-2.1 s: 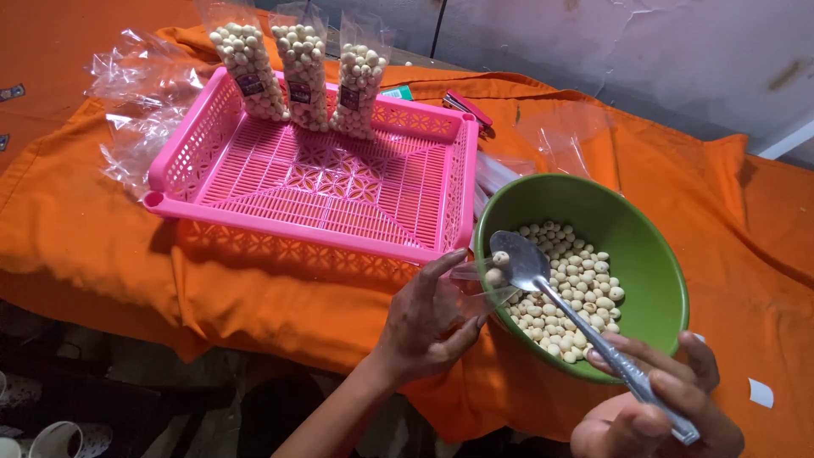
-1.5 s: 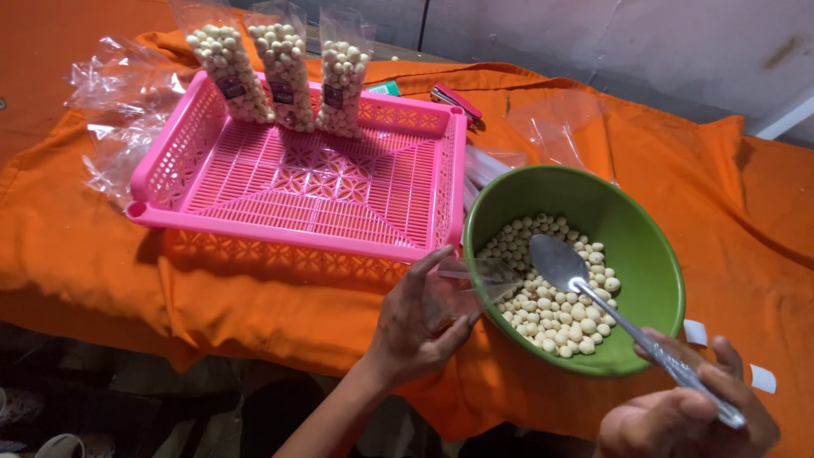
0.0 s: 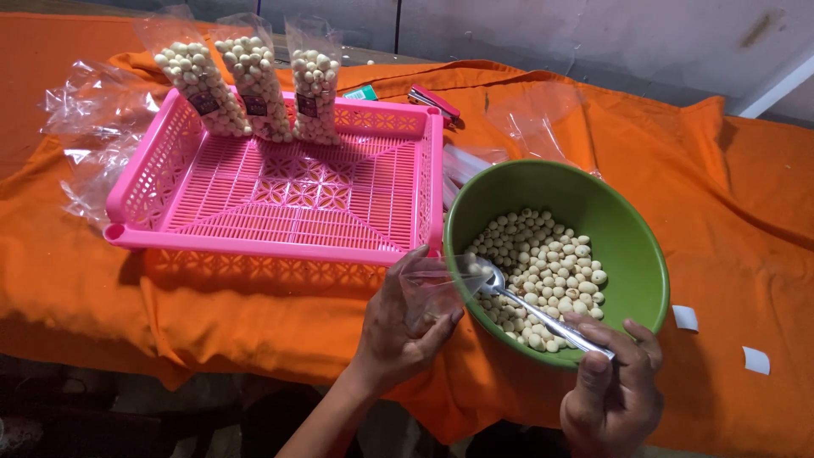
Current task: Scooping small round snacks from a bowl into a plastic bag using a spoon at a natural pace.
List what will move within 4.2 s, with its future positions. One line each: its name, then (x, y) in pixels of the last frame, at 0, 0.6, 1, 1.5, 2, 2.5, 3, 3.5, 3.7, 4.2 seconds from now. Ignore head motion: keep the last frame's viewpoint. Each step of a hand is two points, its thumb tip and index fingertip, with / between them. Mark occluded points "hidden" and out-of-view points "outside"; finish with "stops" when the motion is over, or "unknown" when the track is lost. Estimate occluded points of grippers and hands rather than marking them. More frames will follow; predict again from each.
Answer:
metal spoon: (537, 312) (545, 314) (588, 298) (583, 309) (559, 303) (552, 314) (622, 290) (567, 304) (567, 308) (576, 292)
clear plastic bag partly filled with snacks: (439, 288) (436, 289) (441, 288) (436, 291) (434, 295) (436, 312) (415, 302) (425, 300) (421, 304) (412, 314)
left hand: (455, 313)/(421, 251) (456, 312)/(423, 252) (457, 313)/(423, 253) (448, 315)/(422, 252) (456, 317)/(425, 254) (462, 322)/(430, 255) (440, 322)/(385, 252) (433, 304)/(419, 300) (440, 330)/(430, 323) (423, 290)/(406, 282)
right hand: (596, 357)/(586, 333) (631, 358)/(614, 332) (716, 354)/(685, 337) (751, 379)/(704, 334) (674, 328)/(643, 302) (658, 301)/(653, 284) (694, 275)/(696, 277) (575, 333)/(576, 314) (578, 335)/(579, 312) (590, 303)/(587, 281)

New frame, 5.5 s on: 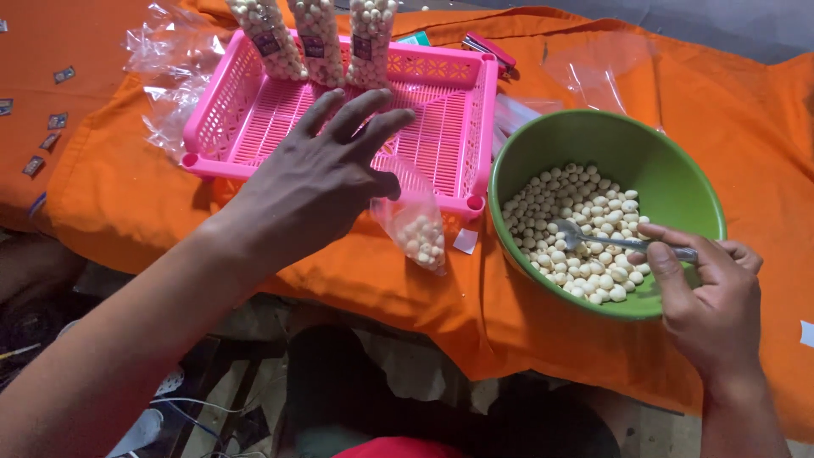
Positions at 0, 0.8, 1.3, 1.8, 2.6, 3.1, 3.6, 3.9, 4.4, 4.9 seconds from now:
metal spoon: (621, 243) (697, 230) (637, 270) (640, 270) (669, 274) (643, 277) (659, 258) (657, 259) (650, 284) (631, 273)
clear plastic bag partly filled with snacks: (413, 220) (455, 221) (470, 249) (460, 242) (477, 264) (482, 271) (501, 244) (505, 234) (525, 230) hidden
left hand: (367, 198)/(385, 208) (466, 195)/(456, 189) (477, 237)/(463, 225) (443, 210)/(446, 208) (475, 224)/(490, 219) (508, 235)/(500, 237) (499, 246)/(485, 237) (503, 248)/(492, 249) (521, 240)/(519, 246) (535, 252)/(519, 234)
right hand: (653, 247)/(646, 224) (737, 255)/(728, 242) (665, 285)/(651, 283) (670, 285)/(661, 287) (706, 283)/(694, 283) (678, 291)/(672, 288) (715, 262)/(696, 265) (720, 270)/(703, 266) (720, 283)/(685, 289) (693, 278)/(675, 286)

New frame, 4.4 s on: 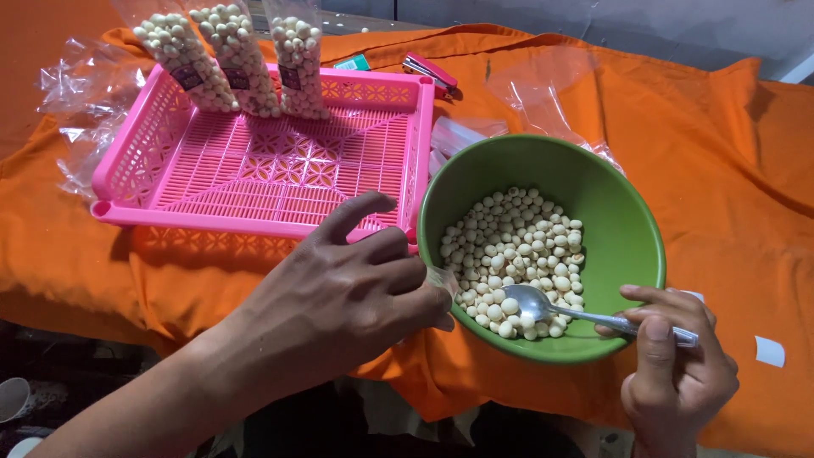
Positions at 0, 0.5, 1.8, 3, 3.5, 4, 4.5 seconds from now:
metal spoon: (593, 318) (574, 305) (521, 331) (533, 327) (532, 316) (530, 316) (525, 318)
clear plastic bag partly filled with snacks: (440, 282) hidden (413, 296) (416, 293) (413, 298) stops
left hand: (437, 294)/(434, 302) (450, 309)/(430, 291) (434, 313)/(351, 256) (421, 325)/(367, 250) (416, 330)/(371, 247) stops
right hand: (660, 316)/(628, 321) (634, 311)/(618, 318) (562, 384)/(549, 351) (564, 346)/(568, 338) (562, 339)/(566, 331) (563, 339)/(565, 333) (551, 339)/(556, 330)

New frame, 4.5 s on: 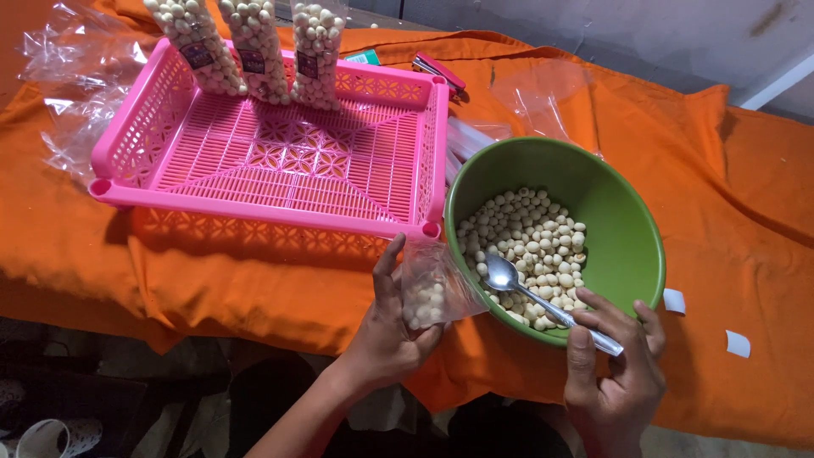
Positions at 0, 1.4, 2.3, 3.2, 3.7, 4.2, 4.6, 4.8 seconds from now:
metal spoon: (549, 308) (559, 312) (555, 305) (564, 295) (565, 312) (572, 309) (557, 301) (588, 287)
left hand: (440, 322)/(402, 239) (439, 323)/(430, 253) (447, 315)/(441, 261) (451, 319)/(438, 271) (459, 320)/(439, 274) stops
right hand: (576, 326)/(579, 318) (640, 371)/(641, 344) (590, 314)/(580, 312) (603, 316)/(589, 304) (611, 327)/(597, 326) (624, 327)/(610, 327) (609, 322)/(597, 315) (623, 318)/(618, 303)

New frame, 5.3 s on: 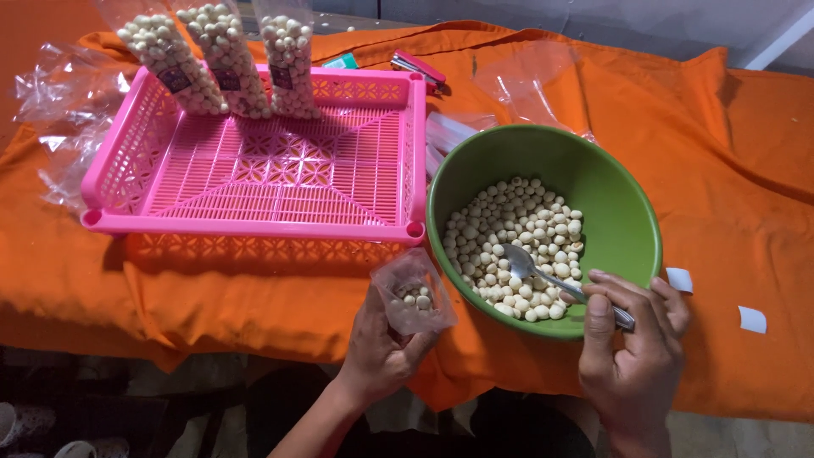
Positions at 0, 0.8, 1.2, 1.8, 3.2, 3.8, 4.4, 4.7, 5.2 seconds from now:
metal spoon: (565, 288) (552, 296) (560, 296) (579, 285) (536, 295) (543, 290) (542, 304) (548, 293) (555, 294)
left hand: (442, 323)/(413, 276) (440, 324)/(418, 278) (440, 324)/(417, 271) (438, 323)/(413, 271) (441, 323)/(417, 270) (444, 324)/(422, 271) (444, 324)/(420, 272) (443, 323)/(420, 272) (440, 326)/(383, 269)
right hand: (598, 297)/(590, 294) (602, 302)/(585, 302) (623, 300)/(602, 306) (660, 294)/(639, 302) (575, 307)/(562, 305) (593, 305)/(576, 305) (600, 317)/(579, 320) (606, 316)/(590, 313) (622, 320)/(604, 313)

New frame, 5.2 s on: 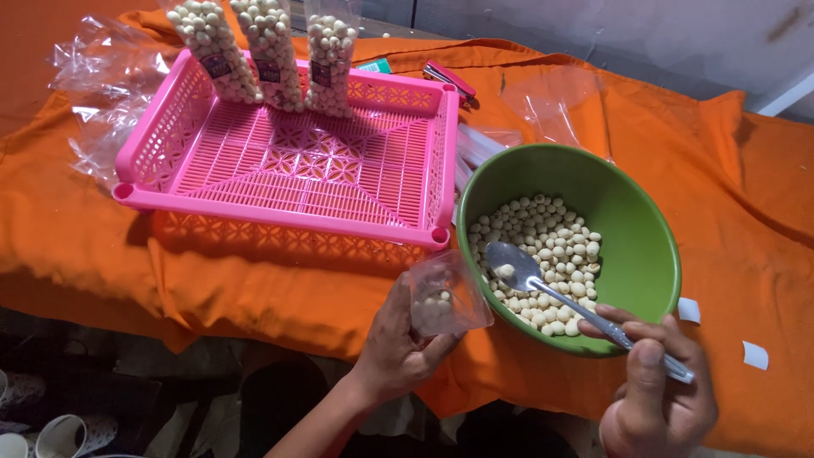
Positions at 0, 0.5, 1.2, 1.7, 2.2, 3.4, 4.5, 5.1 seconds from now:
metal spoon: (579, 309) (569, 310) (551, 308) (555, 308) (570, 304) (542, 313) (553, 306) (533, 295)
left hand: (458, 330)/(412, 268) (460, 330)/(409, 270) (459, 329)/(409, 270) (466, 324)/(449, 273) (462, 324)/(441, 271) (456, 323)/(436, 272) (458, 320)/(436, 276) (455, 325)/(422, 268)
right hand: (646, 340)/(627, 332) (661, 375)/(655, 352) (597, 320)/(582, 324) (609, 324)/(591, 325) (633, 334)/(620, 330) (583, 320)/(567, 328) (657, 381)/(628, 356) (574, 317)/(560, 315)

